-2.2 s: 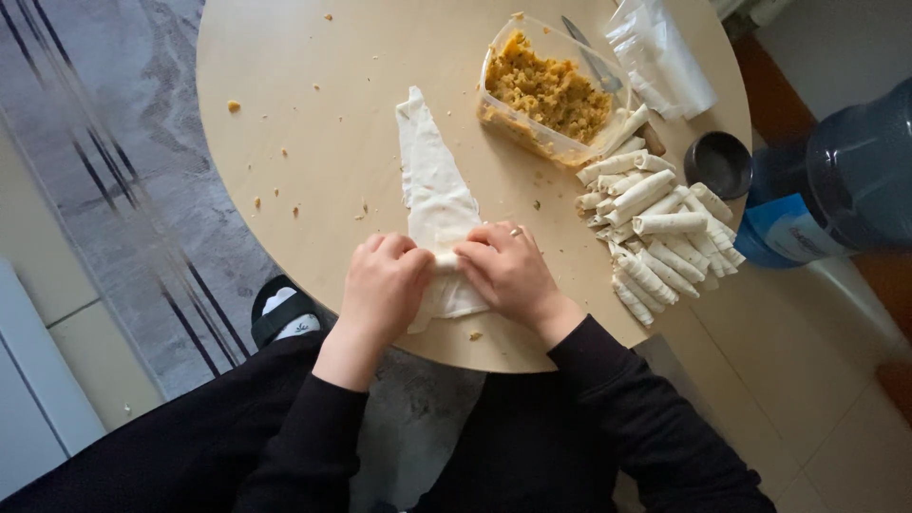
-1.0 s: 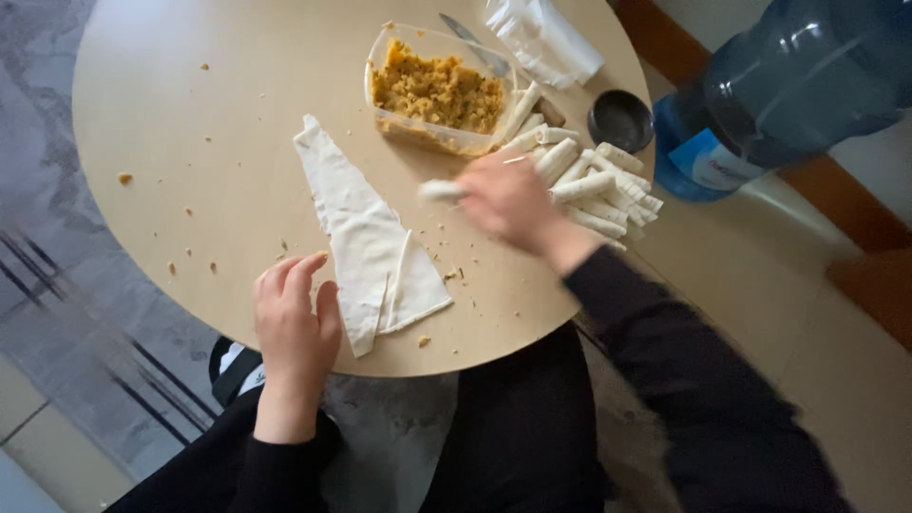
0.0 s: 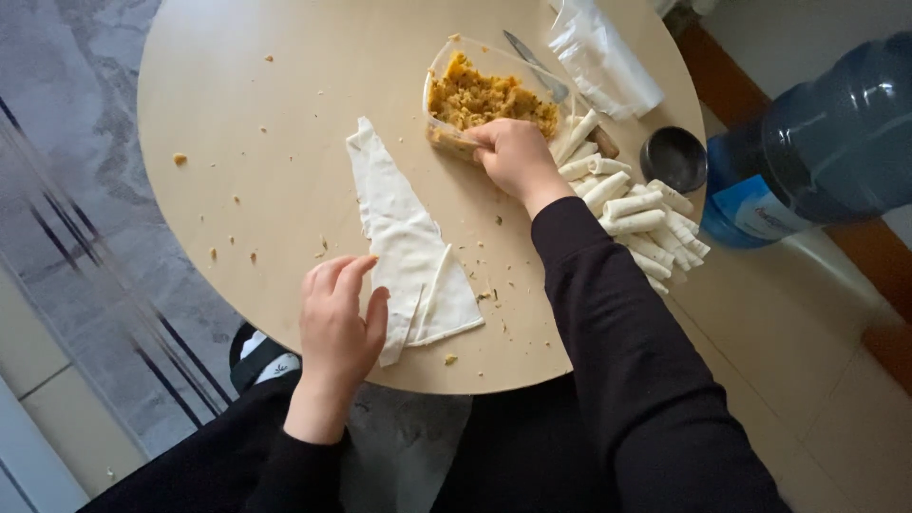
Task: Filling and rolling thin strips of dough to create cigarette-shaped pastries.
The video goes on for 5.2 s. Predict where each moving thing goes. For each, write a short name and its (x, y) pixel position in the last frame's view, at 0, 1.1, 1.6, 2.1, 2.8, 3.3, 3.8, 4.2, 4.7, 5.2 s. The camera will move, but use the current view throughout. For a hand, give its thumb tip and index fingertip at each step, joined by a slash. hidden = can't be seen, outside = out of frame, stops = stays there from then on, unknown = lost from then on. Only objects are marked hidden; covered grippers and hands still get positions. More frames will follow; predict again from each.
pinch of orange filling: hidden (452, 140) (440, 222) (428, 306) (427, 304) (427, 302) (426, 305) (418, 306) (420, 305) (436, 317)
left hand: (379, 291)/(371, 257) (393, 311)/(394, 288) (380, 302)/(384, 282) (409, 317)/(410, 298) (424, 312)/(424, 310) (412, 309)/(406, 311) (402, 318)/(390, 318) (382, 318)/(393, 310) (387, 340)/(389, 318) (411, 364)/(396, 322)
right hand: (476, 150)/(466, 133) (461, 145)/(457, 141) (456, 229)/(437, 215) (447, 309)/(426, 288) (440, 315)/(429, 297) (442, 307)/(442, 301) (455, 307)/(457, 301) (442, 335)/(438, 328) (436, 334)/(440, 333) (455, 359)/(447, 345)

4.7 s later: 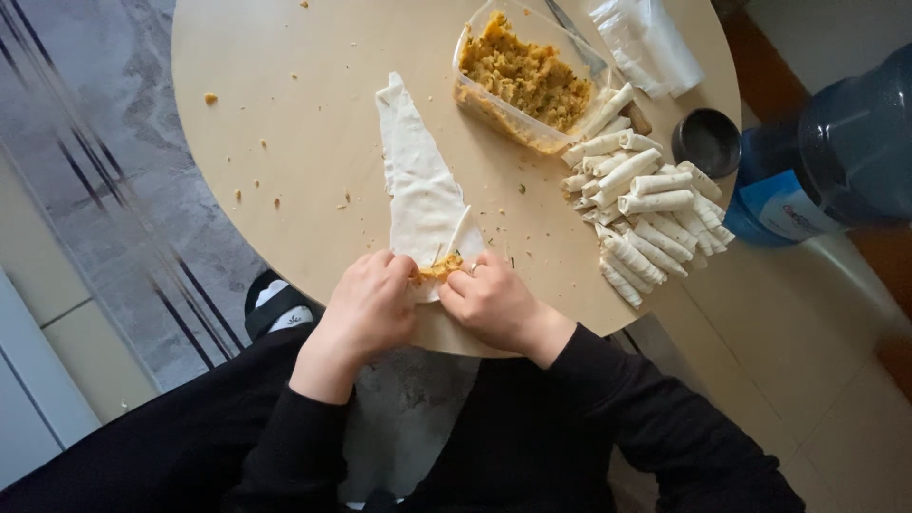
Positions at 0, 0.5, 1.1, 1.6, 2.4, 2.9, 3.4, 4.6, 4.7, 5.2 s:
pinch of orange filling: (439, 268) (454, 281) (402, 263) (423, 285) (444, 277) (457, 272) (447, 278) hidden hidden hidden
left hand: (403, 300)/(407, 278) (424, 326)/(413, 282) (397, 271)/(394, 253) (401, 272)/(396, 264) (452, 283)/(457, 275) (442, 295)/(449, 278) (419, 327)/(423, 298) (395, 277)/(398, 273) (393, 289)/(398, 272) (390, 278)/(400, 278)
right hand: (453, 298)/(456, 298) (469, 324)/(463, 309) (413, 292)/(419, 286) (443, 297)/(430, 284) (466, 283)/(461, 272) (476, 287)/(460, 270) (465, 292)/(460, 284) (467, 284)/(461, 269) (475, 288)/(461, 267) (486, 283)/(474, 278)

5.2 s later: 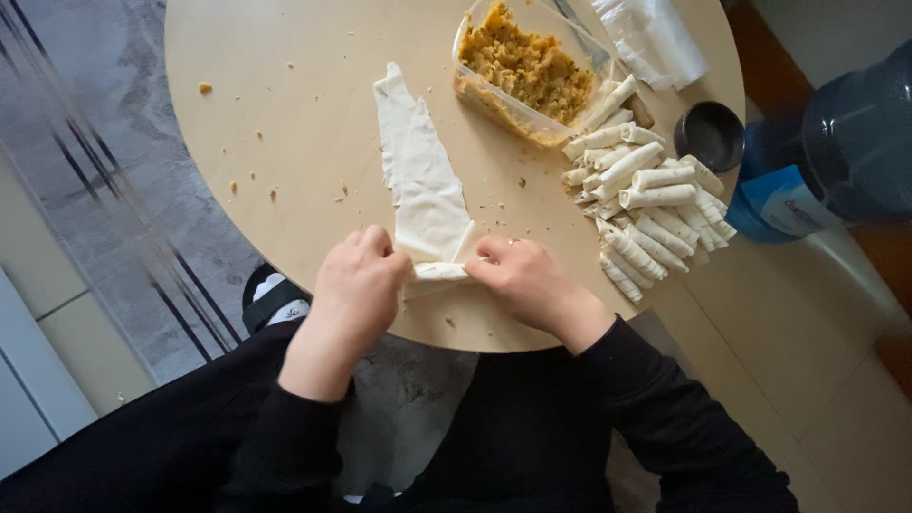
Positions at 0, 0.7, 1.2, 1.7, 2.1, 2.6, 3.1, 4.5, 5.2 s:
triangular dough wrapper: (429, 202) (435, 206) (442, 208) (442, 203) (443, 206) (445, 210) (442, 203) (434, 198) (426, 184)
left hand: (391, 272)/(401, 272) (431, 275)/(435, 270) (432, 250)/(432, 249) (440, 259)/(440, 247) (443, 248)/(445, 232) (438, 243)/(443, 237) (438, 239)/(443, 229) (426, 215)/(433, 206) (408, 198)/(410, 178)
right hand: (488, 277)/(476, 273) (459, 279)/(448, 261) (457, 260)/(448, 243) (459, 244)/(457, 237) (455, 247)/(457, 241) (487, 238)/(487, 228) (463, 235)/(462, 228) (451, 211)/(441, 199) (446, 185)/(441, 180)

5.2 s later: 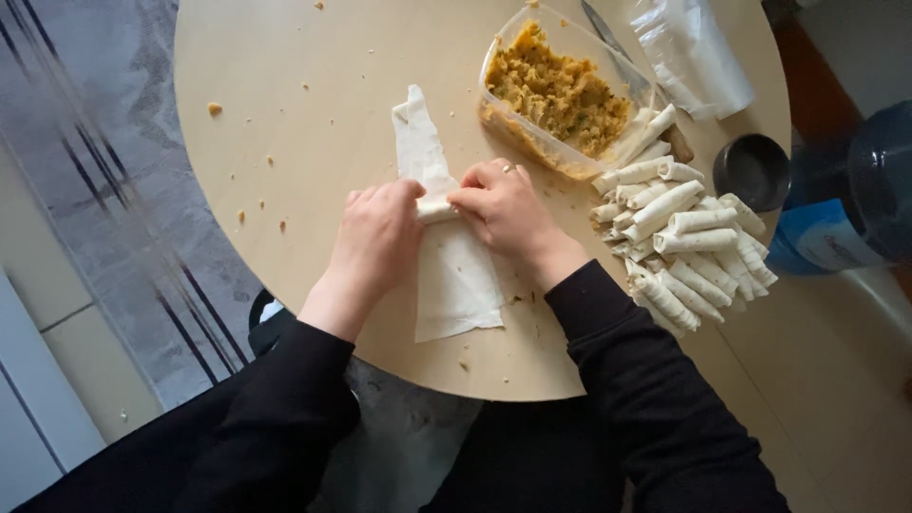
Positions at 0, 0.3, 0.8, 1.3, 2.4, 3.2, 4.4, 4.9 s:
triangular dough wrapper: (436, 207) (429, 200) (557, 159) (739, 174) (446, 292) (458, 266) hidden (702, 194)
left hand: (417, 221)/(420, 201) (406, 207)/(416, 199) (473, 234)/(474, 196) (518, 262)/(524, 216) (434, 320)/(434, 296) (432, 272)/(438, 264) (410, 244)/(404, 205) (415, 248)/(402, 208)
right hand: (457, 208)/(451, 203) (444, 216)/(435, 199) (566, 181)/(569, 168) (741, 173)/(761, 175) (455, 306)/(451, 288) (471, 276)/(473, 261) (694, 173)/(691, 141) (559, 160)/(576, 127)

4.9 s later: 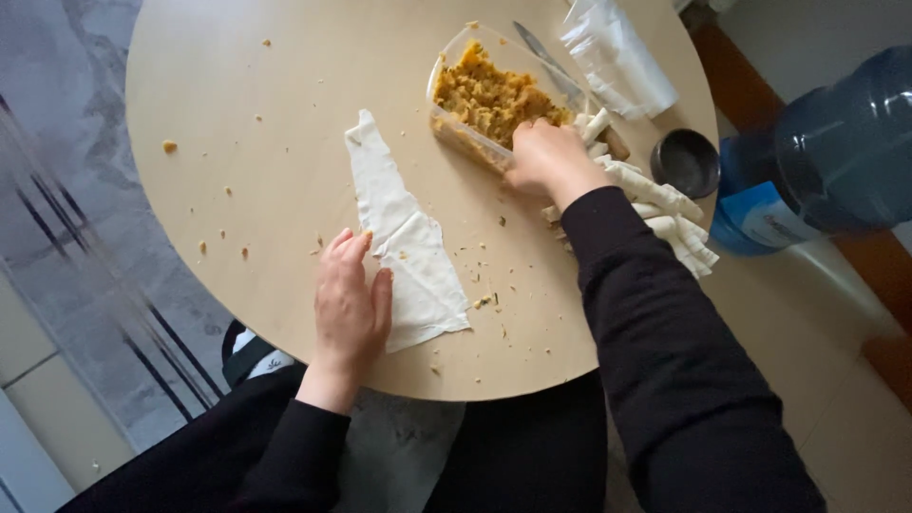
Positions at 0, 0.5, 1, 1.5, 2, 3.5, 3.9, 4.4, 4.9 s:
pinch of orange filling: hidden hidden (500, 158) (421, 310) (439, 308) hidden hidden hidden hidden
left hand: (384, 272)/(366, 235) (383, 272)/(364, 237) (378, 271)/(364, 239) (393, 300)/(397, 289) (436, 316)/(426, 312) (402, 309)/(406, 293) (383, 307)/(396, 299) (405, 292)/(407, 287) (422, 290)/(411, 288)
right hand: (517, 173)/(530, 141) (518, 174)/(509, 168) (497, 173)/(511, 157) (425, 313)/(418, 306) (459, 298)/(446, 290) (438, 284)/(436, 280) (456, 295)/(453, 288) (431, 292)/(440, 286) (432, 290)/(421, 279)

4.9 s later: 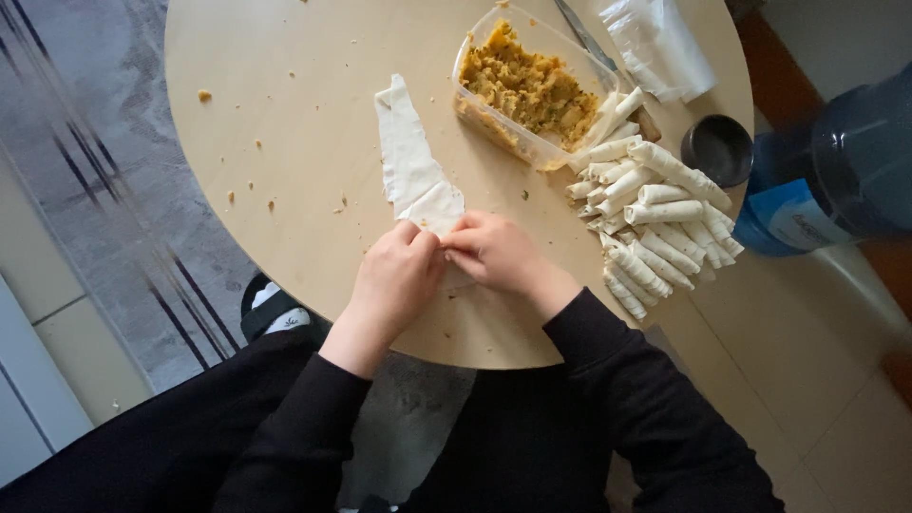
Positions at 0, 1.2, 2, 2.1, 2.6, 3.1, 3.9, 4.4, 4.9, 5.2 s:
triangular dough wrapper: (425, 200) (422, 196) (436, 219) (435, 223) (435, 220) (436, 215) (435, 218) (436, 212) (430, 191) (419, 183)
left hand: (440, 256)/(429, 252) (423, 237)/(428, 227) (429, 267)/(433, 263) (435, 271)/(432, 268) (438, 267)/(430, 260) (430, 241)/(432, 241) (439, 255)/(432, 252) (429, 236)/(426, 227) (418, 206)/(416, 200) (401, 182)/(404, 154)
right hand: (449, 256)/(439, 244) (443, 226)/(439, 218) (465, 253)/(451, 247) (458, 259)/(444, 247) (451, 257)/(447, 248) (452, 244)/(451, 237) (450, 242)/(451, 238) (450, 223)/(447, 216) (443, 198)/(435, 189) (434, 195)/(436, 187)

